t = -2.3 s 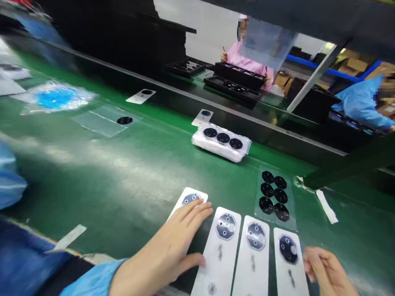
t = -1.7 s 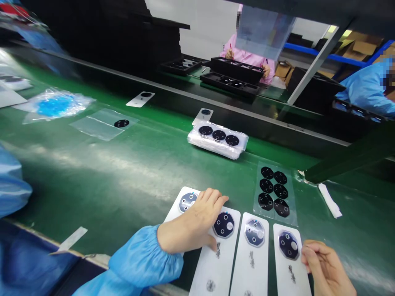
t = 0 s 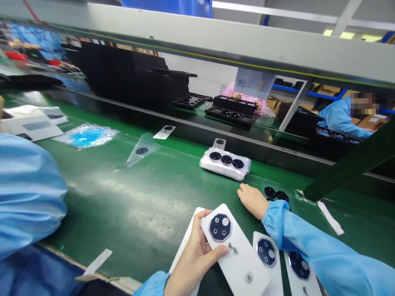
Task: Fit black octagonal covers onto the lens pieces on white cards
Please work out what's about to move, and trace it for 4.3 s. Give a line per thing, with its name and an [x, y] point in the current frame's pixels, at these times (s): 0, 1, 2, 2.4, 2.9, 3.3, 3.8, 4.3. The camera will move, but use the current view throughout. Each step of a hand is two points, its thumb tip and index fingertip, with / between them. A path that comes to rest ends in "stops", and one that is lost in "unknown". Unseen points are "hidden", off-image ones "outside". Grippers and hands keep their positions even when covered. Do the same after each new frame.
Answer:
white card with lens piece: [235, 251] [231, 257] [229, 270] [229, 263] stops
blue protective film: [220, 228] [215, 230] [231, 233] stops
left hand: [228, 244]/[213, 216] [224, 250]/[210, 221] [225, 247]/[232, 218] [230, 236]/[236, 222] [255, 257]/[270, 249] [258, 252]/[268, 246] [262, 233]/[273, 238] [307, 294]/[310, 288]
right hand: [242, 195]/[241, 198] [243, 202]/[237, 190] [319, 262]/[309, 255] [310, 255]/[300, 252] [310, 259]/[297, 252] [310, 258]/[297, 253] [299, 243]/[302, 250] [299, 243]/[300, 251]

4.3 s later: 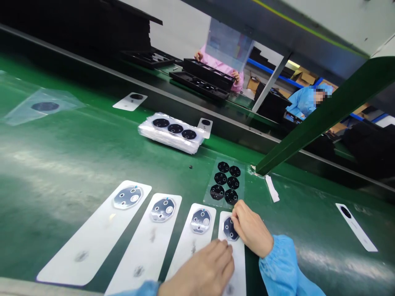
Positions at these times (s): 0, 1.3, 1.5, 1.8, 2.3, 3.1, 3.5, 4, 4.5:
blue protective film: [231, 229] [239, 247] [239, 237] [232, 232] [222, 225] hidden hidden [216, 288] [185, 288]
blue protective film: [200, 221] [200, 221] [200, 221] [200, 221] [200, 221] [200, 221] [201, 223] [197, 267] [170, 281]
left hand: [226, 259]/[232, 253] [231, 282]/[234, 267] [222, 284]/[226, 269] [186, 230]/[200, 233] [187, 223]/[198, 230] [189, 280]/[200, 265] [190, 278]/[202, 262] [189, 279]/[196, 275] [142, 216]/[164, 212]
right hand: [235, 215]/[233, 222] [250, 241]/[253, 252] [233, 213]/[231, 217] [214, 209]/[209, 213] [212, 202]/[206, 206] [205, 209]/[205, 214] [205, 221]/[204, 228] [207, 263]/[213, 278] [184, 278]/[197, 283]

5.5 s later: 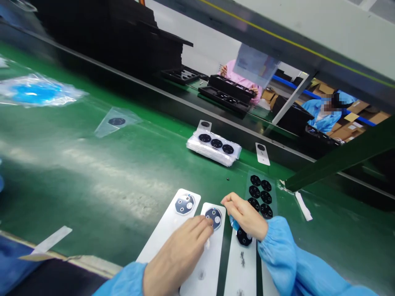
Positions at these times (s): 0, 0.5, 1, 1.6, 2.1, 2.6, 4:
blue protective film: [234, 223] hidden hidden [233, 268] [191, 263] hidden hidden
blue protective film: [234, 223] hidden hidden [229, 269] [187, 264] hidden hidden
blue protective film: [213, 218] [213, 218] [212, 219] [212, 251] [168, 256] stops
left hand: [201, 237]/[216, 234] [200, 268]/[212, 255] [199, 268]/[214, 252] [200, 268]/[212, 265] [172, 204]/[184, 208] [177, 208]/[186, 213] [179, 217]/[189, 214]
right hand: [226, 205]/[224, 208] [214, 206]/[216, 209] [215, 219]/[218, 224] [224, 242]/[230, 254] [183, 242]/[184, 244] [176, 240]/[176, 238] [181, 237]/[174, 239]

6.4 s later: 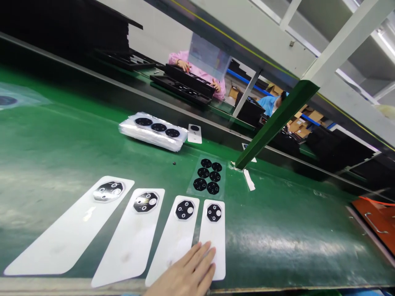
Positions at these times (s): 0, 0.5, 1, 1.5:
white card with lens piece: [213, 238] [213, 238] [220, 238] [135, 235]
left hand: [205, 283]/[216, 268] [205, 275]/[208, 264] [192, 270]/[206, 244] [102, 219]/[117, 190]

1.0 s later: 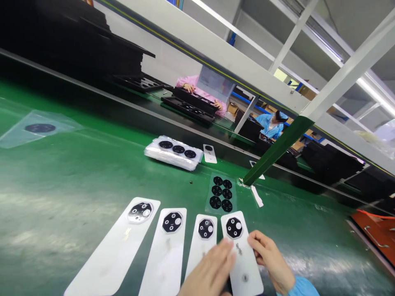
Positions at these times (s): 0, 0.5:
white card with lens piece: [242, 253] [172, 252]
left hand: [223, 285]/[235, 258] [159, 236]/[156, 210]
right hand: [245, 236]/[250, 247] [225, 211]/[224, 199]

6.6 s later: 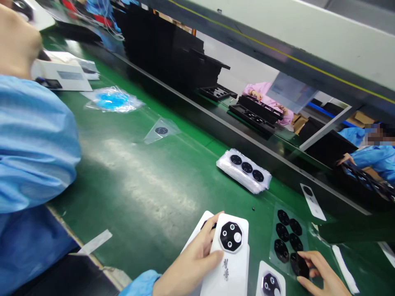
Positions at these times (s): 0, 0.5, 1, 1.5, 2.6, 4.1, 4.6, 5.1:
white card with lens piece: [227, 266] [229, 269] [229, 269] [229, 268] [231, 271] [240, 287] stops
black octagonal cover: hidden [300, 265] [300, 265] [299, 265] [298, 251] [247, 253] stops
left hand: [230, 254]/[226, 216] [230, 261]/[233, 220] [230, 262]/[233, 219] [230, 261]/[232, 218] [233, 260]/[227, 216] [237, 258]/[239, 225] [238, 258]/[239, 225] [235, 246]/[236, 225]

